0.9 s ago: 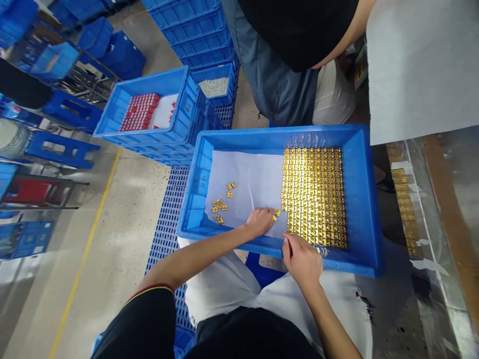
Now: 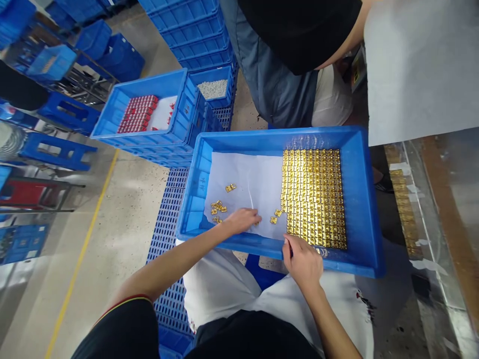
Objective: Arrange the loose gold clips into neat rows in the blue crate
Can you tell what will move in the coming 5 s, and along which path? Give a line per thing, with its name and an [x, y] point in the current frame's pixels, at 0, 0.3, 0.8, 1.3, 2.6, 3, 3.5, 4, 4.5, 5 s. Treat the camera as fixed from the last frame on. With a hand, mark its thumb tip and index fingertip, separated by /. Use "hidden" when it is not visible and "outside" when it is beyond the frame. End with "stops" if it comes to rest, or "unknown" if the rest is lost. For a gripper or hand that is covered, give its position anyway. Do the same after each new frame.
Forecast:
small gold clip: [263, 218] [276, 227] stops
small gold clip: [228, 188] [228, 188] [231, 193] [233, 197] [274, 233] stops
left hand: [252, 220]/[254, 222] [270, 230]/[271, 233] [228, 192]/[231, 187] [230, 200]/[232, 202] [265, 232]/[265, 237] [262, 233]/[263, 236] [261, 231]/[264, 235] [262, 224]/[267, 224] [266, 222]/[272, 222] [268, 227]/[273, 227]
right hand: [288, 240]/[282, 237] [288, 241]/[282, 237] [288, 240]/[282, 237] [287, 240]/[281, 237] [275, 236]/[273, 239] [271, 233]/[271, 233] [268, 233]/[269, 230] [269, 231]/[268, 229] [263, 246]/[266, 250] [248, 239]/[259, 245]

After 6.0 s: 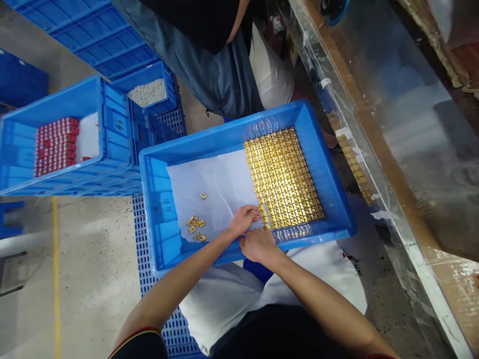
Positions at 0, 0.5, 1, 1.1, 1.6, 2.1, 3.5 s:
small gold clip: [203, 195] [203, 195] [203, 195] [203, 195] [201, 196] [232, 153] [240, 149]
left hand: [256, 212]/[259, 211] [259, 212]/[260, 211] [262, 216]/[262, 218] [252, 212]/[254, 214] [203, 198]/[202, 195] [231, 158]/[232, 154] [187, 221]/[190, 213]

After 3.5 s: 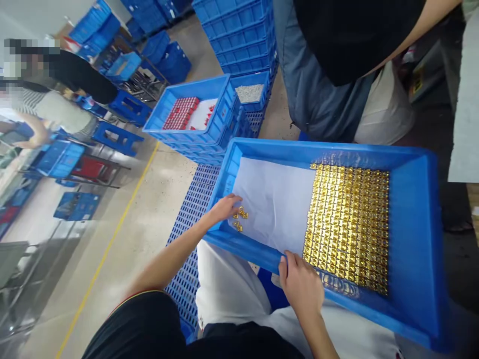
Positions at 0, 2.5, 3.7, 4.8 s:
small gold clip: hidden [238, 210] [298, 191] [298, 191]
small gold clip: hidden hidden [244, 213] [294, 203]
left hand: [238, 208]/[243, 202] [233, 211]/[237, 211] [241, 212]/[245, 213] [263, 212]/[261, 215]
right hand: [284, 258]/[284, 257] [274, 280]/[272, 281] unknown

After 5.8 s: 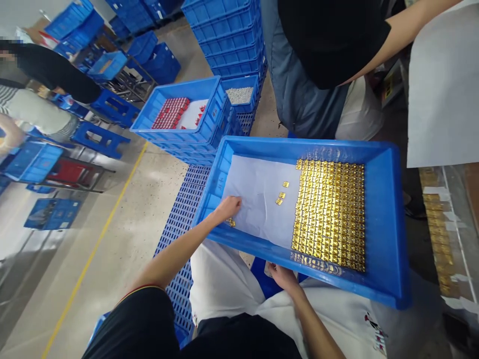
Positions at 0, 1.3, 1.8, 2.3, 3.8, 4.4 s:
small gold clip: [239, 203] [275, 207] stops
small gold clip: hidden [266, 217] [277, 209] stops
small gold clip: hidden hidden [235, 225] hidden [270, 218] [273, 213]
left hand: [238, 206]/[242, 209] [262, 214]/[259, 217] [234, 223]/[235, 220] [257, 226]/[259, 229] [266, 215]/[266, 219] [264, 203]/[270, 203]
right hand: [268, 261]/[268, 266] [268, 261]/[267, 264] [268, 263]/[268, 269] [268, 262]/[268, 267] [263, 234]/[265, 223] [264, 227]/[271, 214]

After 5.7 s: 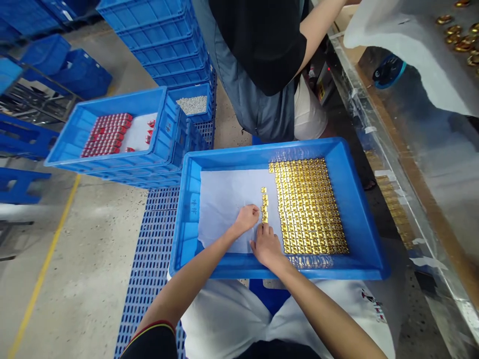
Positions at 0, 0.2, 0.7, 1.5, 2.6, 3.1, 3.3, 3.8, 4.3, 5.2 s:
small gold clip: [263, 189] [263, 189] [264, 187] [266, 179] [269, 178] [273, 177] [273, 177] [274, 177] hidden hidden
small gold clip: [265, 196] [265, 196] [265, 193] [267, 185] [270, 184] [273, 184] [273, 184] [274, 183] hidden hidden
small gold clip: [266, 202] [266, 202] [266, 199] [268, 191] [270, 190] [273, 189] [273, 189] [274, 189] hidden hidden
small gold clip: [265, 209] [265, 209] [266, 206] [268, 199] [270, 198] [272, 195] [271, 195] [275, 195] hidden hidden
small gold clip: [265, 215] [265, 215] [265, 215] [269, 204] [271, 202] [273, 200] [272, 199] [275, 200] hidden hidden
small gold clip: [265, 220] [265, 220] [266, 216] [268, 208] [271, 207] [272, 204] [272, 204] [275, 204] hidden hidden
left hand: [255, 212]/[260, 213] [253, 205]/[258, 202] [258, 196]/[264, 192] [259, 180]/[260, 173] [265, 178]/[264, 171] [265, 176]/[265, 170] [263, 177]/[263, 171] [264, 176]/[265, 169] [266, 174]/[264, 170] [264, 180]/[262, 176]
right hand: [253, 241]/[257, 226] [253, 241]/[257, 228] [252, 235]/[257, 221] [256, 222]/[260, 212] [257, 221]/[260, 210] [261, 218]/[262, 209] [261, 219]/[262, 209] [262, 217]/[264, 207] [263, 217]/[265, 208] [267, 215]/[266, 208]

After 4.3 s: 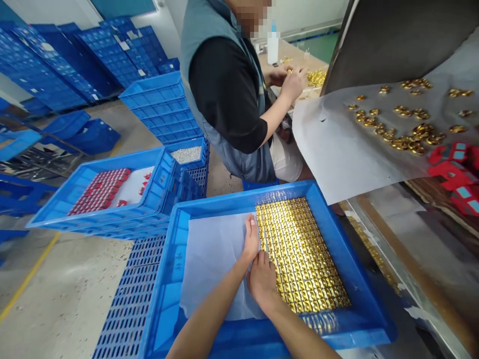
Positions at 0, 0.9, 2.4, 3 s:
left hand: [251, 219]/[251, 214] [250, 225]/[250, 220] [263, 259]/[261, 248] [281, 357]/[271, 336]

